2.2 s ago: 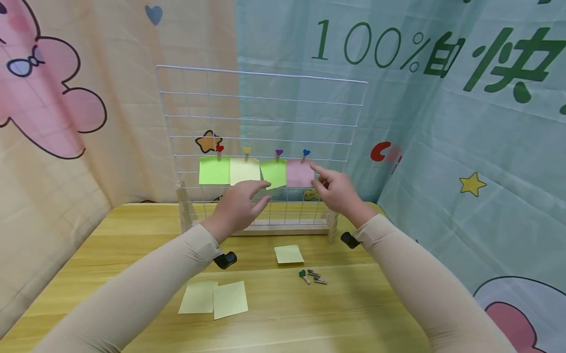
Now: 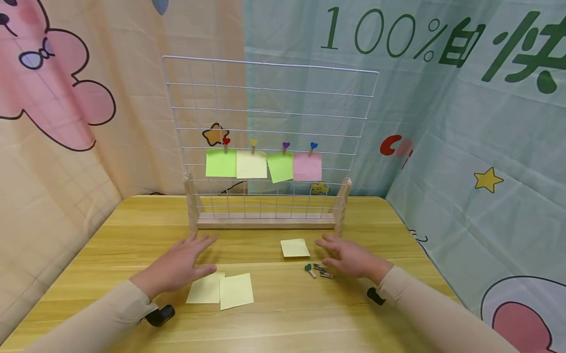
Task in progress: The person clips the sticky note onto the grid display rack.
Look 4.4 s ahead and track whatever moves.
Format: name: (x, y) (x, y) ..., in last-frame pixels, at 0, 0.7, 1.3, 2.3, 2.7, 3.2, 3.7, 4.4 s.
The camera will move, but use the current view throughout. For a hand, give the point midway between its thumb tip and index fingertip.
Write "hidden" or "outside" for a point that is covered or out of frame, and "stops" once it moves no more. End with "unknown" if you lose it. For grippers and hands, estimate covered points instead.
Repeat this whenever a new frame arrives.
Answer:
left hand: (213, 254) (207, 278) (202, 285) (202, 287) (202, 288) (199, 290) (195, 291) (193, 290)
right hand: (318, 253) (318, 268) (318, 272) stops

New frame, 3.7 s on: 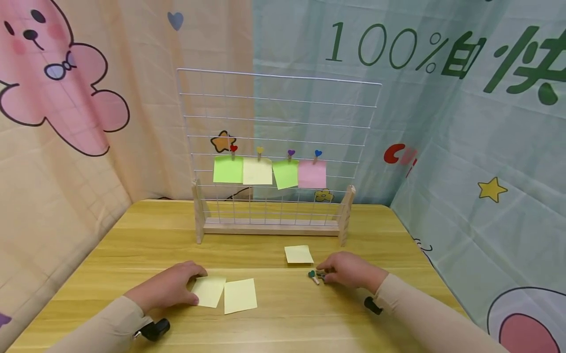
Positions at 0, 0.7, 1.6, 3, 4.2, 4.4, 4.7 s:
pale yellow sticky note: (208, 291) (207, 291) (206, 288) (217, 274) (251, 249) (259, 242) (272, 232)
teal heart mini clothespin: (322, 274) (322, 273) (329, 269) (337, 267) (340, 266) (341, 264) (342, 260)
left hand: (201, 293) (198, 292) (199, 282) (207, 262) (241, 243) (250, 235) (264, 225)
right hand: (319, 277) (319, 278) (326, 276) (332, 275) (335, 274) (335, 271) (339, 262)

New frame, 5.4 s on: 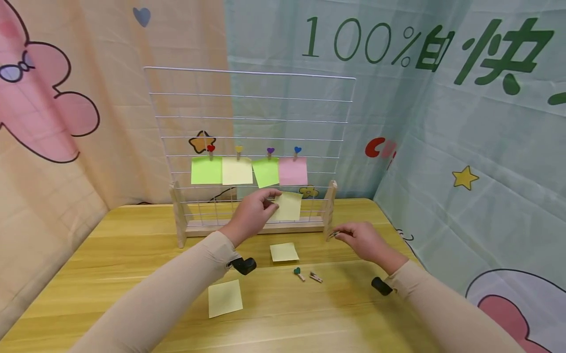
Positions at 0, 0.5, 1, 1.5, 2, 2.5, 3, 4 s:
pale yellow sticky note: (287, 206) (300, 196) (310, 185) (316, 177) (318, 174) stops
teal heart mini clothespin: (333, 234) (339, 222) (337, 210) (339, 184) (334, 167) (333, 159) (330, 156) (327, 156)
left hand: (279, 201) (292, 190) (302, 180) (309, 173) (310, 167) stops
right hand: (333, 235) (338, 223) (339, 210) (340, 184) (335, 167) (333, 158) (331, 154) (327, 154)

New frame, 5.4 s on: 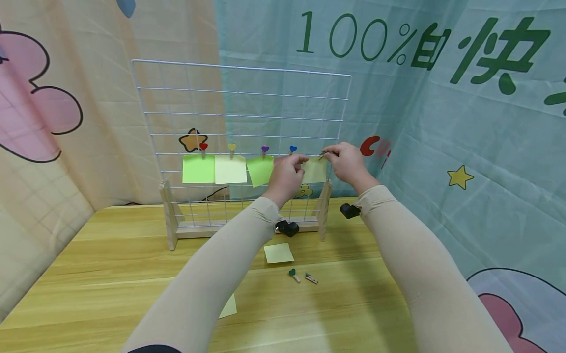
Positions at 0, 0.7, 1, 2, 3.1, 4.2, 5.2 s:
left hand: (305, 164) (305, 164) (305, 164) (305, 164) (306, 164) (304, 165) (292, 165)

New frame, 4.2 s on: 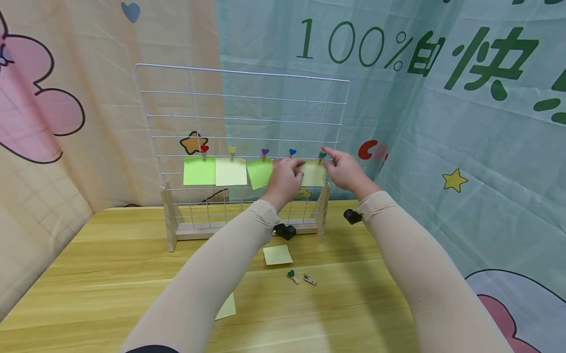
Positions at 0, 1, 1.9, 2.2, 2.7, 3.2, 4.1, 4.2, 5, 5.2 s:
left hand: (303, 167) (292, 168) (282, 179) (280, 184) (274, 193) (262, 206) (246, 228) (245, 230) (236, 248) (233, 254)
right hand: (320, 153) (324, 157) (316, 165) (316, 169) (315, 176) unknown

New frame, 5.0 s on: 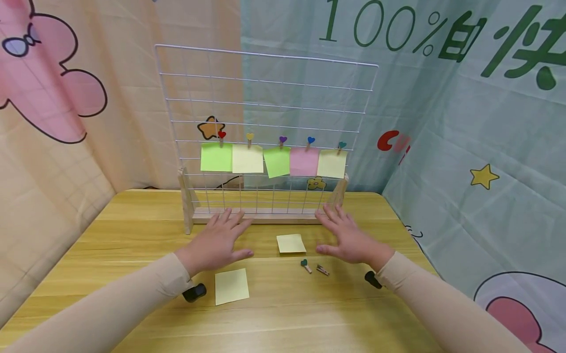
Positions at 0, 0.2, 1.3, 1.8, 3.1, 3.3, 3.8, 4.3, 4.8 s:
left hand: (251, 237) (248, 242) (232, 273) (231, 276) (231, 282) (231, 284) (227, 284) stops
right hand: (313, 231) (314, 237) (316, 262) (317, 267) (319, 272) unknown

